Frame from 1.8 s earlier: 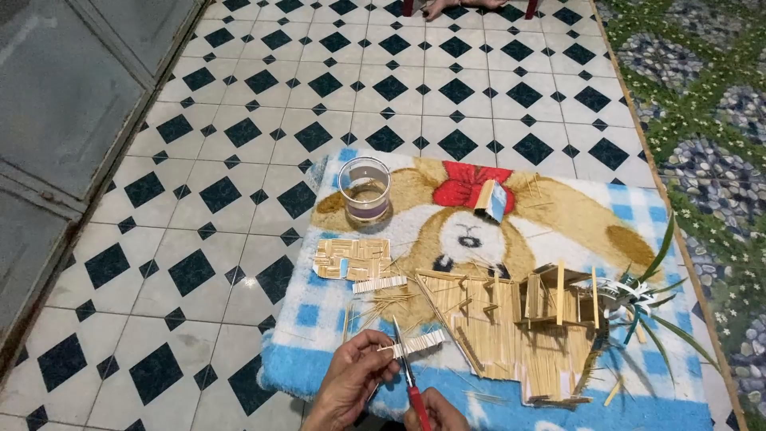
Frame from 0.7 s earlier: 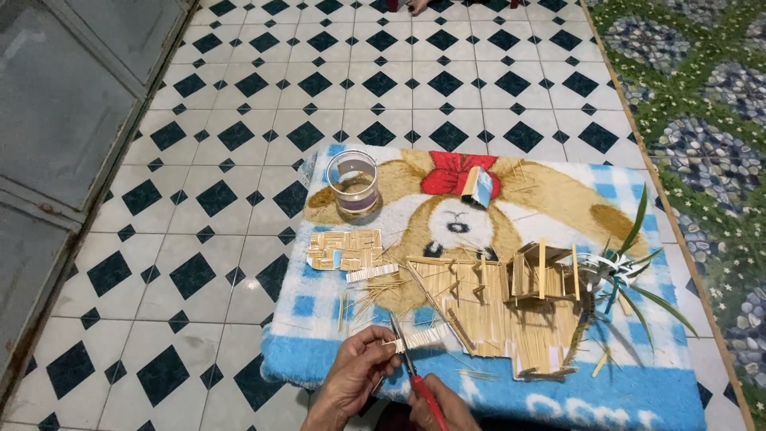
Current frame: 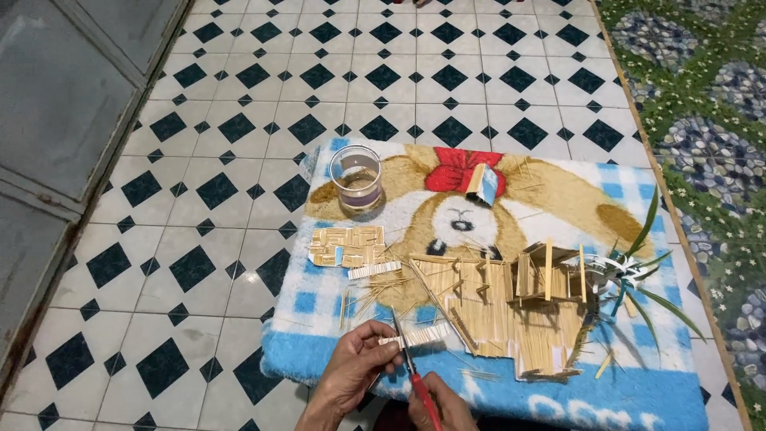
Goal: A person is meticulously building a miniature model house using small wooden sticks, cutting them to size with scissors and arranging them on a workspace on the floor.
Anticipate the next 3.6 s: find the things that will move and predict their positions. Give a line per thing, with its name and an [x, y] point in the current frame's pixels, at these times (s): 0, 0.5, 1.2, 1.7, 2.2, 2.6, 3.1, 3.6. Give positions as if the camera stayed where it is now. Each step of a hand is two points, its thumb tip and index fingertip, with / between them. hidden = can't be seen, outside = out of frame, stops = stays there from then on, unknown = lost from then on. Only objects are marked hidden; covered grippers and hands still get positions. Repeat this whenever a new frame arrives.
white paper strip with small wooden sticks: [416, 336] [418, 342] [415, 333] [419, 337] [403, 316] [407, 325] stops
left hand: [398, 346]/[395, 337] [401, 348]/[398, 344] [396, 343]/[393, 339] [400, 347]/[397, 346] [388, 335]/[381, 321] [381, 330]/[392, 326] [387, 325]/[386, 331] [388, 329]/[388, 333]
right hand: [406, 391]/[414, 405] [410, 399]/[417, 407] [395, 401]/[425, 408] [394, 405]/[429, 410] [417, 384]/[414, 393] [422, 385]/[414, 392] [425, 382]/[417, 399] [419, 389]/[415, 398]

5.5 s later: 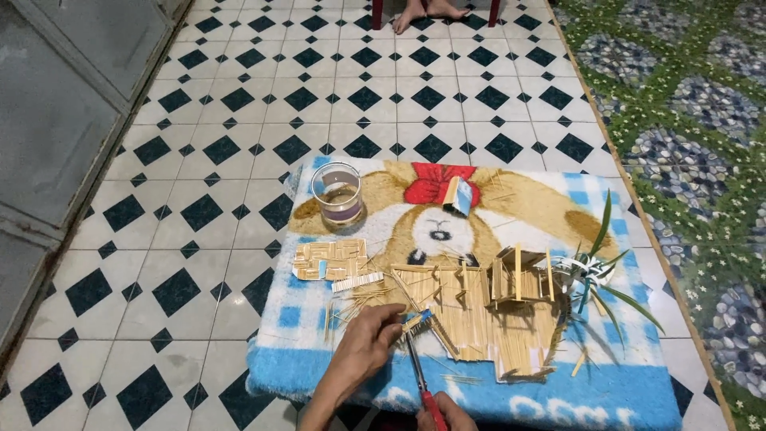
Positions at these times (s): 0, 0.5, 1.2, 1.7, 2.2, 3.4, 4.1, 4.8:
white paper strip with small wooden sticks: [413, 323] [361, 310] [365, 340] [367, 348] [362, 352] [353, 364] stops
left hand: [399, 327]/[404, 306] [361, 320]/[362, 311] [374, 345]/[359, 332] [367, 347]/[362, 340] [370, 346]/[365, 341] [368, 355]/[361, 352] stops

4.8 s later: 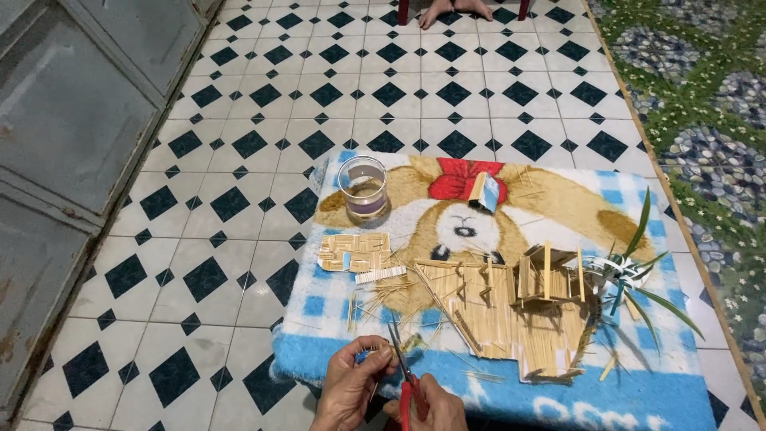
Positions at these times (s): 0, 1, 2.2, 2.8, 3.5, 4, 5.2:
red-handled scissors: [408, 378] [388, 324] [402, 332] stops
white paper strip with small wooden sticks: [379, 353] [350, 343] [474, 392] [499, 405] [494, 401] stops
left hand: [390, 349]/[387, 344] [350, 346]/[348, 331] [472, 404]/[478, 399] [492, 405]/[480, 369] [487, 402]/[475, 368] stops
right hand: [386, 404]/[414, 408] [392, 355]/[406, 329] [480, 397]/[487, 385] [519, 408]/[518, 387] [509, 407]/[509, 391] [506, 412]/[506, 398] [506, 419]/[504, 407]

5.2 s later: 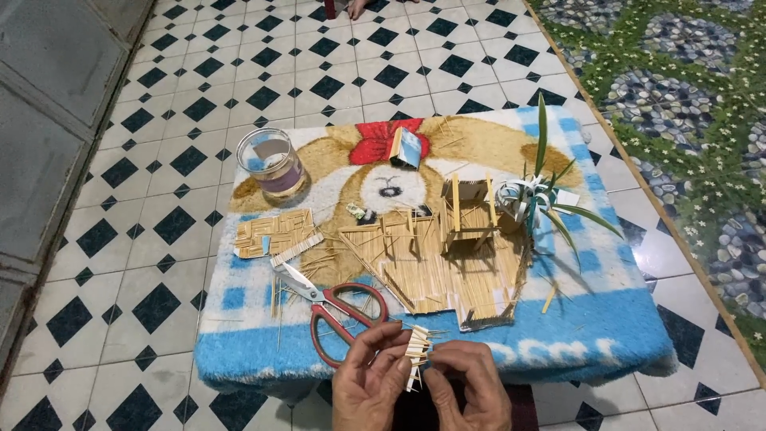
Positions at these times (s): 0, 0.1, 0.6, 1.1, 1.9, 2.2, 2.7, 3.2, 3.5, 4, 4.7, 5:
white paper strip with small wooden sticks: [416, 353] [417, 354] [416, 354] [412, 354] [411, 353] [404, 357] [397, 338] [397, 343] [399, 362] [413, 373] stops
left hand: [406, 356]/[397, 326] [407, 357]/[396, 326] [406, 357]/[397, 327] [402, 356]/[394, 327] [396, 350]/[397, 326] [382, 350]/[388, 323] [380, 339]/[379, 316] [340, 329]/[358, 297] [380, 347]/[387, 305] [404, 375]/[401, 346] stops
right hand: [429, 364]/[428, 353] [426, 365]/[425, 354] [432, 363]/[435, 345] [431, 362]/[437, 345] [431, 366]/[435, 350] [438, 356]/[437, 340] [391, 365]/[402, 371] [400, 373]/[409, 374] [408, 395]/[417, 391] [431, 399]/[437, 387] [429, 394]/[423, 354] [432, 391]/[427, 352]

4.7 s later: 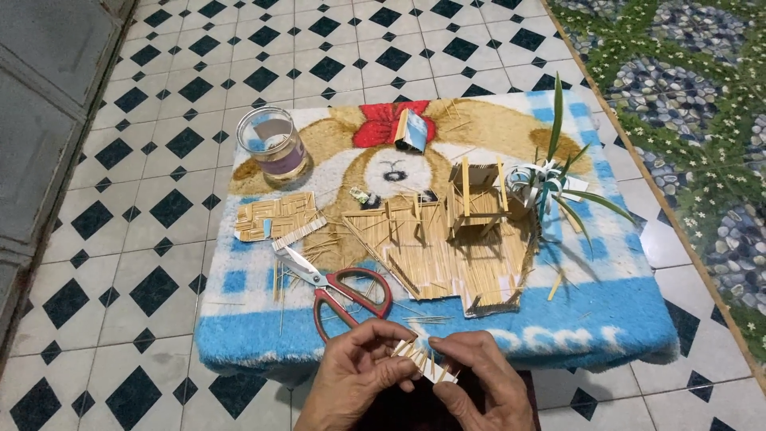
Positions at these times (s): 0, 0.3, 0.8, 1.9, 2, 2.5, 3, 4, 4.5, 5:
white paper strip with small wooden sticks: [424, 362] [424, 359] [426, 359] [426, 355] [425, 352] [423, 345] [425, 335] [428, 331] [427, 327] [422, 349]
left hand: [414, 360]/[413, 340] [410, 356]/[411, 336] [413, 355]/[416, 337] [413, 351]/[413, 334] [412, 349]/[410, 332] [411, 342]/[407, 316] [410, 337]/[409, 313] [398, 329]/[407, 318] [370, 305]/[374, 293] [412, 346]/[409, 312]
right hand: [437, 380]/[430, 340] [440, 377]/[434, 338] [441, 372]/[432, 341] [444, 365]/[442, 333] [441, 367]/[438, 333] [438, 356]/[436, 331] [453, 348]/[449, 348] [461, 337]/[458, 331] [447, 348]/[449, 348] [449, 366]/[446, 364]

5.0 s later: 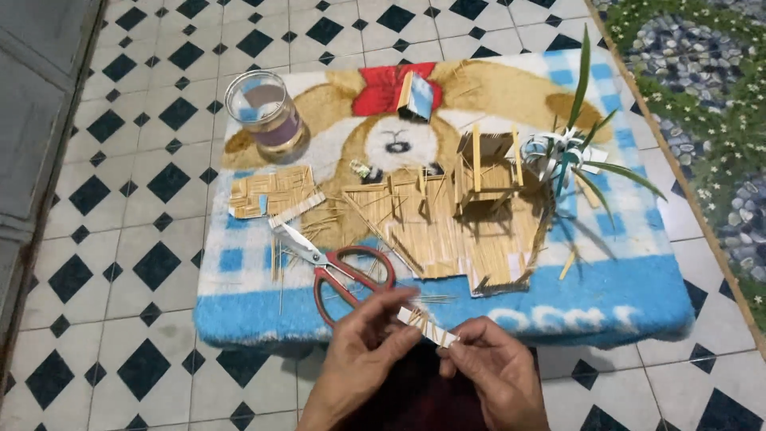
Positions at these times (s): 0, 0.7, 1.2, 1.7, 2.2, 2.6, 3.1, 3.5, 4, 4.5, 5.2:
white paper strip with small wooden sticks: [427, 327] [389, 305] [380, 301] [377, 304] [421, 330] [427, 331] [424, 330] [425, 328] [423, 330] [418, 339] [422, 342]
left hand: [417, 326]/[414, 290] [380, 305]/[378, 296] [377, 305]/[375, 291] [381, 309]/[379, 302] [422, 337]/[419, 323] [429, 339]/[423, 329] [430, 340]/[433, 316] [428, 334]/[435, 326] [421, 324]/[427, 328] [420, 321]/[428, 320] [427, 330]/[429, 325]
right hand: [455, 345]/[452, 342] [443, 358]/[442, 357] [444, 357]/[445, 363] [457, 364]/[451, 356] [441, 338]/[432, 337] [448, 324]/[445, 328] [439, 324]/[436, 322] [437, 327]/[432, 325] [435, 332]/[436, 318] [435, 333]/[433, 328] [437, 333]/[434, 341]

